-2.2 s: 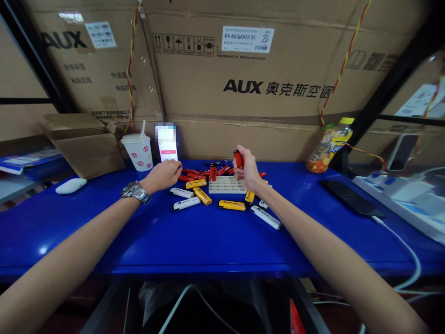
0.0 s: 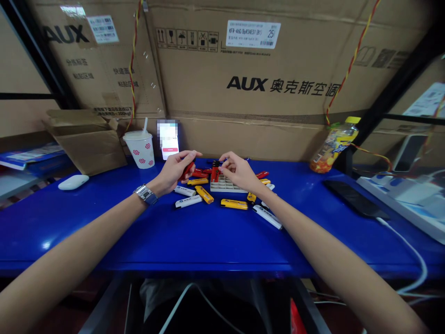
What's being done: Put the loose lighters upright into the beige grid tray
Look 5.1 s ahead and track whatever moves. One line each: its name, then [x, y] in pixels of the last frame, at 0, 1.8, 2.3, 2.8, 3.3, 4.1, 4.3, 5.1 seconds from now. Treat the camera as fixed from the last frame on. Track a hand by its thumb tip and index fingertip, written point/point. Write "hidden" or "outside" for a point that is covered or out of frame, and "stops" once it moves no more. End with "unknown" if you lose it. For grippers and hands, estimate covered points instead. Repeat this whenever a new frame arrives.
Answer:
red lighter: [187, 170] [217, 174] [215, 174] [214, 175] [214, 175] [214, 175] hidden hidden
red lighter: [200, 174] [200, 174] [197, 174] [191, 160] [183, 161] [190, 161] [200, 167] [218, 179]
left hand: [198, 152]/[201, 156] [191, 170]/[195, 169] [191, 175]/[190, 174] [188, 150]/[186, 151] [186, 140]/[189, 156] [205, 164]/[191, 167] [210, 174]/[199, 174] [197, 172]/[196, 176]
right hand: [220, 168]/[221, 163] [221, 169]/[226, 171] [219, 170]/[218, 164] [221, 170]/[220, 166] [219, 170]/[218, 167] [219, 171]/[217, 167] [214, 170]/[214, 169] [218, 175]/[219, 168]

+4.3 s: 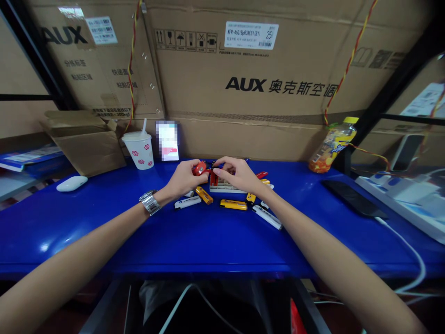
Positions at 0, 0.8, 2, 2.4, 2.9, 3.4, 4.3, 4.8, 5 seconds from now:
red lighter: [200, 168] [217, 179] stops
yellow lighter: [234, 204] [234, 204] [223, 191] [238, 154] [239, 159] [242, 162] [227, 169] [223, 169] [222, 169]
yellow lighter: [198, 182] [198, 182] [198, 182] [198, 182] [198, 182] [198, 182] [196, 176] [193, 170] [195, 171]
left hand: [209, 174]/[198, 174] [196, 173]/[195, 177] [203, 180]/[194, 184] [202, 180]/[195, 183] [202, 180]/[194, 183] [202, 180]/[194, 183] [202, 175]/[194, 178] [199, 170]/[194, 167] [200, 168]/[196, 166]
right hand: [213, 171]/[213, 170] [217, 176]/[218, 169] [223, 192]/[220, 186] [236, 150]/[240, 152] [232, 150]/[236, 156] [247, 146]/[234, 159] [222, 162]/[224, 165] [222, 165]/[219, 164] [225, 165]/[222, 156]

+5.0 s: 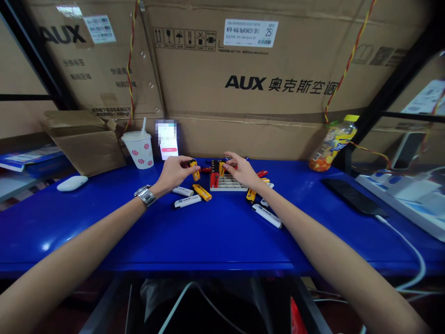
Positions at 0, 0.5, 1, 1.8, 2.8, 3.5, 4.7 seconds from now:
yellow lighter: [195, 170] [191, 166] [187, 162] [199, 171] [223, 169] stops
yellow lighter: [202, 192] [202, 192] [202, 192] [202, 192] [206, 192] [198, 165] [191, 165]
left hand: [200, 167]/[196, 165] [196, 152]/[194, 163] [197, 165]/[186, 155] [202, 178]/[200, 157] [212, 189]/[199, 184] [202, 171]/[197, 172] [202, 162]/[187, 175]
right hand: [224, 164]/[221, 155] [224, 167]/[222, 161] [226, 170]/[222, 162] [203, 173]/[207, 172] [224, 168]/[223, 164] [258, 195]/[256, 189] [253, 204]/[258, 192]

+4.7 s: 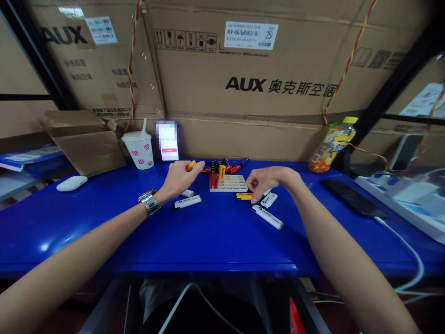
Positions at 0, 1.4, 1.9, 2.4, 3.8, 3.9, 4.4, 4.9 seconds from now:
yellow lighter: [191, 166] [193, 167] [194, 168] [193, 167] [204, 173] [207, 171] [222, 177] [220, 177]
yellow lighter: [245, 196] [243, 161] [245, 160] hidden hidden hidden hidden hidden
left hand: [202, 163]/[188, 176] [204, 163]/[190, 175] [205, 165]/[191, 176] [205, 164]/[191, 175] [208, 177]/[207, 167] [208, 180]/[207, 166] [201, 179]/[205, 167] [201, 180]/[206, 172]
right hand: [253, 205]/[258, 193] [242, 145]/[242, 165] [233, 152]/[232, 170] unknown

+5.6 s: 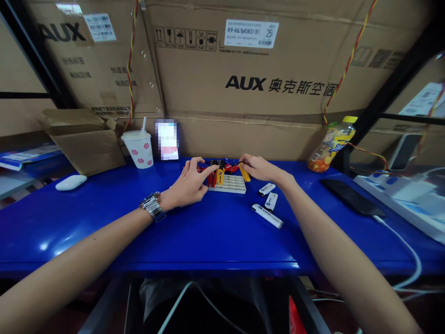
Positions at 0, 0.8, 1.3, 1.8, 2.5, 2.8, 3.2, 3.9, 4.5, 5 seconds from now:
yellow lighter: [245, 173] [242, 155] [245, 155] [240, 155] [221, 177] stops
white lighter: [267, 215] [267, 215] [267, 215] [267, 215] [267, 215] [267, 215] [268, 216] [246, 147] [248, 160] [248, 157]
white lighter: [189, 201] [189, 201] [189, 201] [189, 201] [191, 195] [193, 192] [196, 187] [191, 167] [193, 167] [195, 158]
left hand: [202, 185]/[218, 167] [211, 181]/[215, 167] [211, 182]/[215, 165] [207, 179]/[203, 174] [201, 193]/[192, 193] [203, 186]/[195, 188] [201, 191]/[191, 190] [199, 171]/[196, 169] [201, 169]/[197, 169] [200, 159]/[199, 165]
right hand: [242, 165]/[239, 166] [234, 152]/[242, 163] [237, 157]/[246, 164] [231, 151]/[236, 162] [221, 174]/[228, 171] [220, 172]/[226, 168] [254, 209]/[262, 199] [252, 143]/[254, 143] [250, 143]/[243, 159] [236, 158]/[244, 164]

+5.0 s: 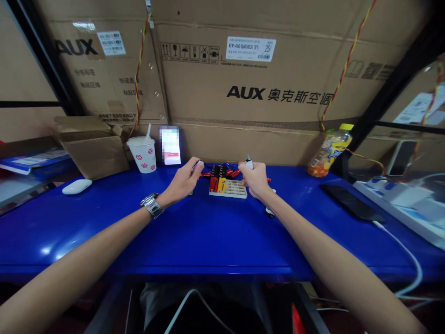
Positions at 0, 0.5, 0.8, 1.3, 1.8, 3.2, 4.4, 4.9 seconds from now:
white lighter: [249, 163] [246, 167] [246, 168] [244, 168] [232, 172] [232, 174] [230, 174] hidden
white lighter: [199, 164] [196, 173] [197, 175] [199, 177] [199, 174] [201, 176] [202, 173] [209, 178]
left hand: [203, 165]/[202, 170] [208, 169]/[195, 180] [208, 173]/[194, 182] [205, 180]/[198, 183] [207, 176]/[198, 180] [206, 180]/[199, 182] [205, 178]/[202, 177] [216, 181]/[213, 178]
right hand: [237, 164]/[245, 170] [231, 168]/[242, 173] [231, 168]/[243, 174] [239, 158]/[239, 165] [229, 169]/[229, 172] [229, 168]/[238, 172] [231, 168]/[231, 166] [216, 173]/[219, 173]

